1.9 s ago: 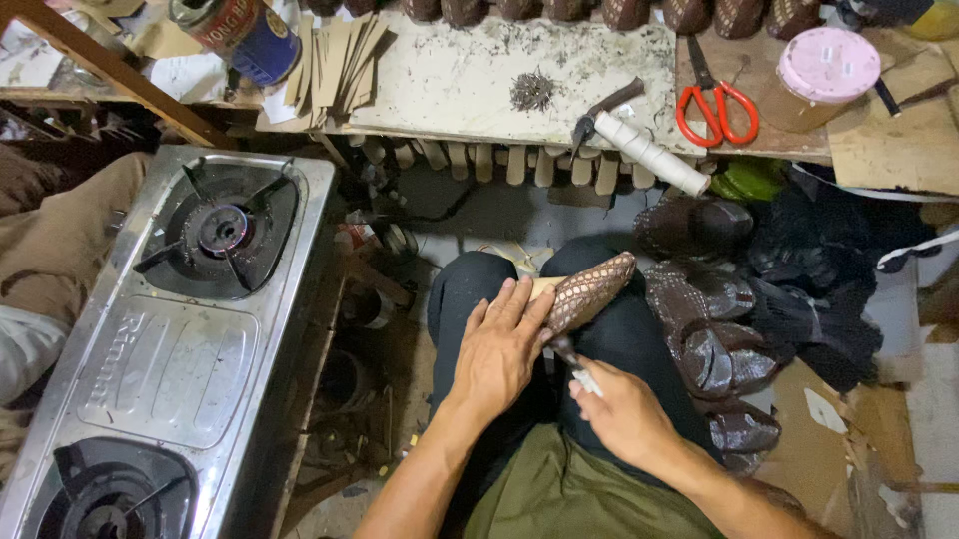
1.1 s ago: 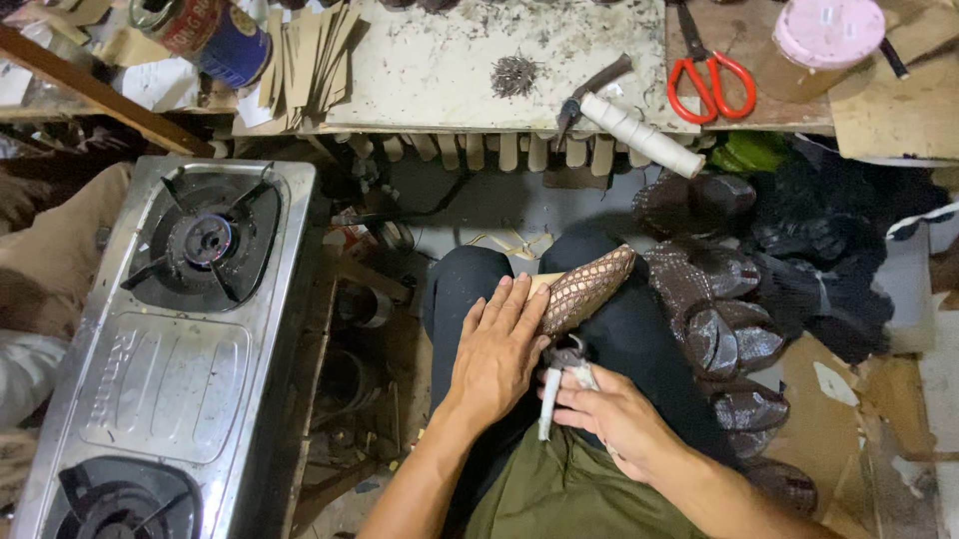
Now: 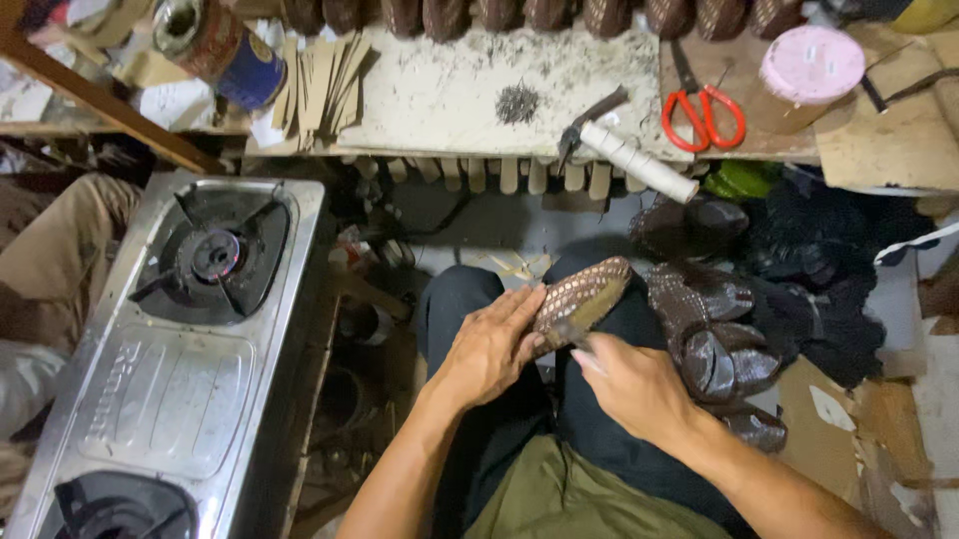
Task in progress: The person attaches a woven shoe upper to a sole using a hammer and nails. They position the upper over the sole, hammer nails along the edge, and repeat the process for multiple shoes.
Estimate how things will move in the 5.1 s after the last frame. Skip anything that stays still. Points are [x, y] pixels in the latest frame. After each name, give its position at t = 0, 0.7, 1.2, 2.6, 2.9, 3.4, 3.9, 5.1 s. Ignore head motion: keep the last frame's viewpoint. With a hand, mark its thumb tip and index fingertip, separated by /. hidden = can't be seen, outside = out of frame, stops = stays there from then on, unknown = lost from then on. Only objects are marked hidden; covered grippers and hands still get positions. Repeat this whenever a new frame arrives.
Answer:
brown woven shoe on a wooden last: [572, 302] [562, 299] [554, 308] [596, 410] [597, 418] [588, 417] [586, 413] [599, 408]
pincers with white-wrapped handles: [583, 353] [608, 312] [636, 364] [629, 351] [640, 363] [630, 389] [692, 409] [642, 369]
left hand: [536, 337]/[539, 285] [506, 360]/[500, 306] [477, 347]/[484, 320] [586, 358]/[588, 297] [589, 378]/[597, 321] [568, 336]/[582, 337] [555, 327]/[575, 331] [604, 347]/[606, 299]
right hand: [579, 361]/[589, 347] [600, 329]/[619, 334] [601, 352]/[596, 342] [635, 370]/[623, 339] [651, 384]/[656, 376] [641, 415]/[625, 390] [662, 410]/[650, 373] [647, 393]/[635, 335]

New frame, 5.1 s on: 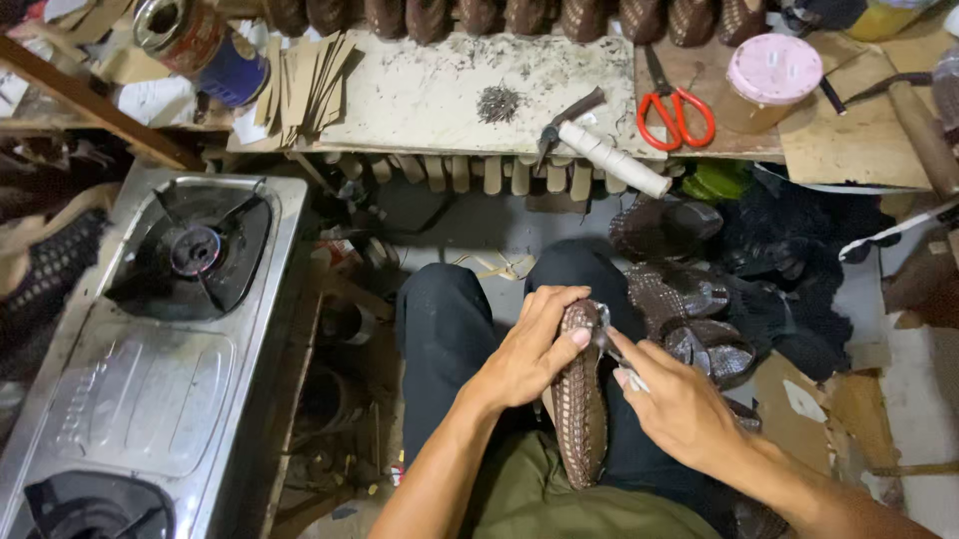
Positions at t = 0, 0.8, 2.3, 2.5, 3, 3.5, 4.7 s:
brown woven shoe on a wooden last: [577, 397] [578, 402] [487, 334] [488, 330] [502, 332] [488, 339] [539, 324]
pincers with white-wrapped handles: [619, 359] [618, 369] [519, 357] [515, 352] [512, 380] [543, 422] [610, 447]
left hand: [581, 337]/[583, 291] [573, 332]/[578, 305] [468, 354]/[465, 320] [464, 346]/[454, 309] [469, 351]/[471, 325] [437, 368]/[443, 337] [447, 350]/[462, 328]
right hand: [624, 382]/[612, 327] [630, 393]/[613, 356] [540, 382]/[516, 330] [518, 369]/[503, 319] [515, 399]/[506, 349] [537, 438]/[535, 439] [486, 374]/[478, 352]

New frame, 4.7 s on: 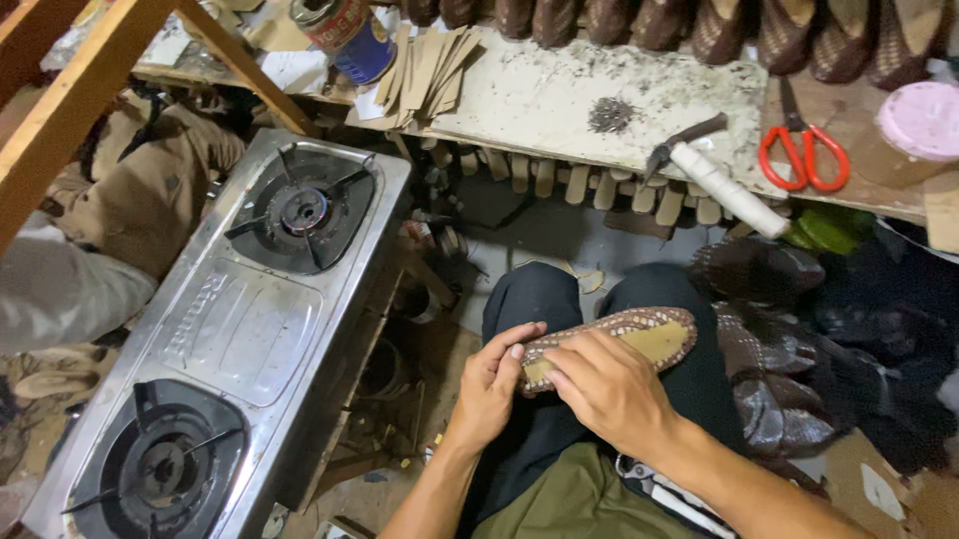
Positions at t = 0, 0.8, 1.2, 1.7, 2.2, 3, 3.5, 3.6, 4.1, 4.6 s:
brown woven shoe on a wooden last: [617, 341] [601, 344] [598, 322] [607, 327] [598, 329] [599, 331] [617, 329] stops
hammer with white-wrapped handle: [715, 180] [689, 165] [710, 169] [708, 425] [593, 400] [647, 377] [818, 434] [797, 433] [703, 368] [737, 369]
left hand: [518, 348]/[535, 329] [545, 392]/[533, 334] [550, 374]/[538, 318] [561, 375]/[531, 314] [549, 371]/[524, 311] [555, 376]/[526, 320] [576, 338]/[585, 291] [576, 339]/[588, 292] [571, 341]/[581, 299] [571, 339]/[586, 288]
right hand: [557, 379]/[553, 356] [685, 208]/[692, 173] [701, 205]/[734, 164] [630, 408]/[631, 375] [606, 414]/[601, 368] [632, 408]/[636, 368] [751, 429]/[756, 390] [714, 410]/[725, 379] [697, 390]/[726, 375] [712, 393]/[728, 383]

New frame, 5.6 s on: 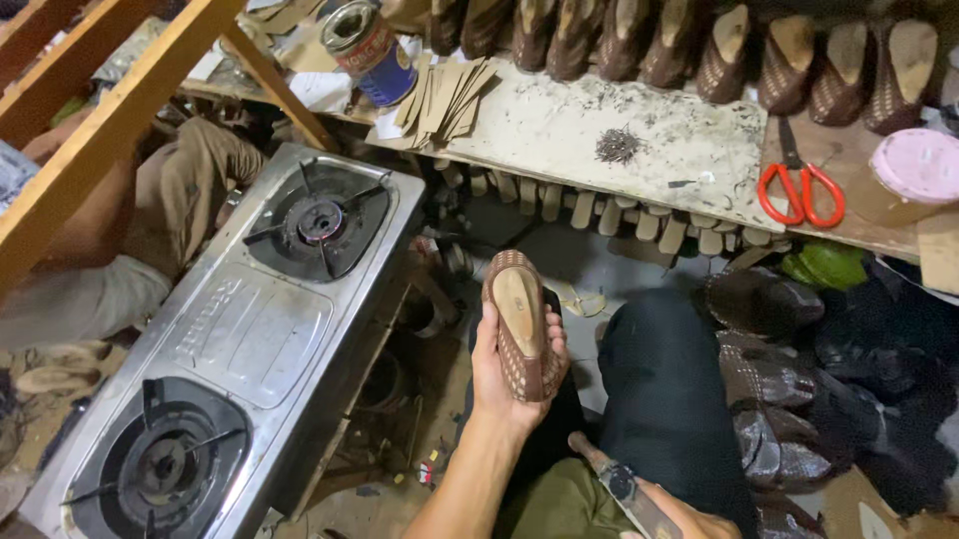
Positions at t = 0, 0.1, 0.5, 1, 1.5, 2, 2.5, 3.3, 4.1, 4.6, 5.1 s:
brown woven shoe on a wooden last: [520, 325] [521, 328] [529, 337] [528, 357] [568, 326] [583, 360] [590, 384] [595, 403] [578, 389] stops
pincers with white-wrapped handles: [654, 501] [654, 501] [654, 501] [654, 501] [654, 501] [665, 502] [690, 448] [674, 152] [753, 166] stops
hammer with white-wrapped handle: [637, 502] [648, 510] [636, 491] [711, 216] [713, 187] stops
tan cardboard strip: hidden hidden hidden hidden hidden hidden hidden hidden hidden [449, 83] [308, 205]
left hand: [484, 303]/[543, 305] [484, 309]/[537, 306] [497, 322]/[553, 332] [479, 368]/[559, 357] [562, 387]/[539, 303] [552, 392]/[543, 322] [558, 424]/[590, 379] [546, 431]/[546, 383] [453, 162]/[440, 146] [429, 99]/[427, 102] [306, 224]/[290, 219]
right hand: [623, 509]/[631, 457] [637, 501]/[650, 452] [641, 491]/[639, 444] [718, 254]/[730, 205] [660, 375]/[664, 354] [666, 522]/[662, 479] [690, 456]/[667, 453] [682, 173]/[684, 167] [728, 209]/[743, 178] [676, 357]/[676, 330] [630, 398]/[629, 360]

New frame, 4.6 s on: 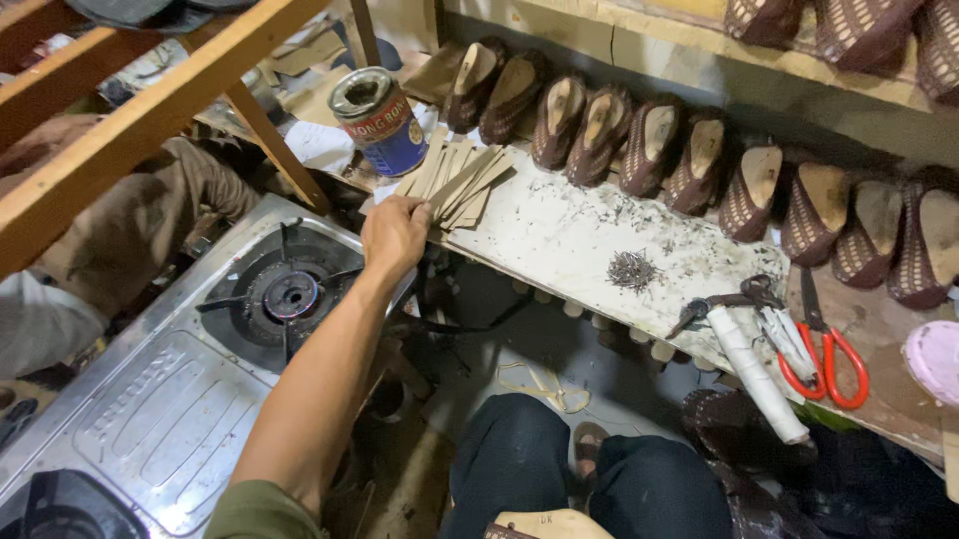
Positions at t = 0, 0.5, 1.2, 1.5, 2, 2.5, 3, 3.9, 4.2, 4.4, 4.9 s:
brown woven shoe on a wooden last: [547, 527] [547, 527] outside [585, 518] [581, 520] [567, 484] [569, 479] [576, 480] [574, 481] [579, 480] [576, 534]
hammer with white-wrapped handle: [742, 356] [742, 356] [742, 356] [742, 356] [742, 356] [742, 356] [750, 359] outside outside outside [707, 480]
tan cardboard strip: [462, 178] [279, 287] outside [626, 537] outside [586, 509] [590, 496] [595, 502] [594, 503] [589, 502] hidden
left hand: [436, 193]/[434, 192] [271, 310]/[254, 300] outside [511, 497]/[528, 481] [521, 524]/[529, 490] [518, 491]/[514, 460] [524, 475]/[521, 449] [528, 482]/[524, 455] [523, 487]/[521, 458] [526, 487]/[527, 458] outside/[512, 507]
right hand: [670, 522]/[671, 484] outside/[615, 508] outside outside outside [777, 469]/[786, 449] [740, 349]/[777, 332] outside outside outside [689, 505]/[722, 462]

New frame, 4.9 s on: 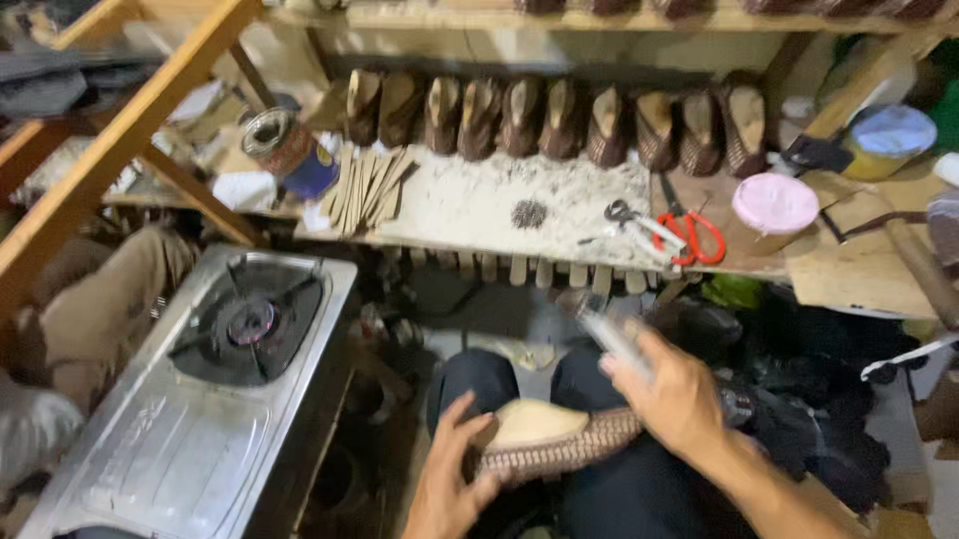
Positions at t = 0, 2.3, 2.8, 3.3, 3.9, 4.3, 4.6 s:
brown woven shoe on a wooden last: [551, 442] outside outside outside outside outside hidden
hammer with white-wrapped handle: [614, 341] [657, 241] stops
bare wooden shoe last with insole: hidden outside [488, 305] [413, 300] [317, 293] [212, 263] [191, 361]
left hand: [492, 467]/[481, 423] outside [509, 273]/[497, 250] unknown

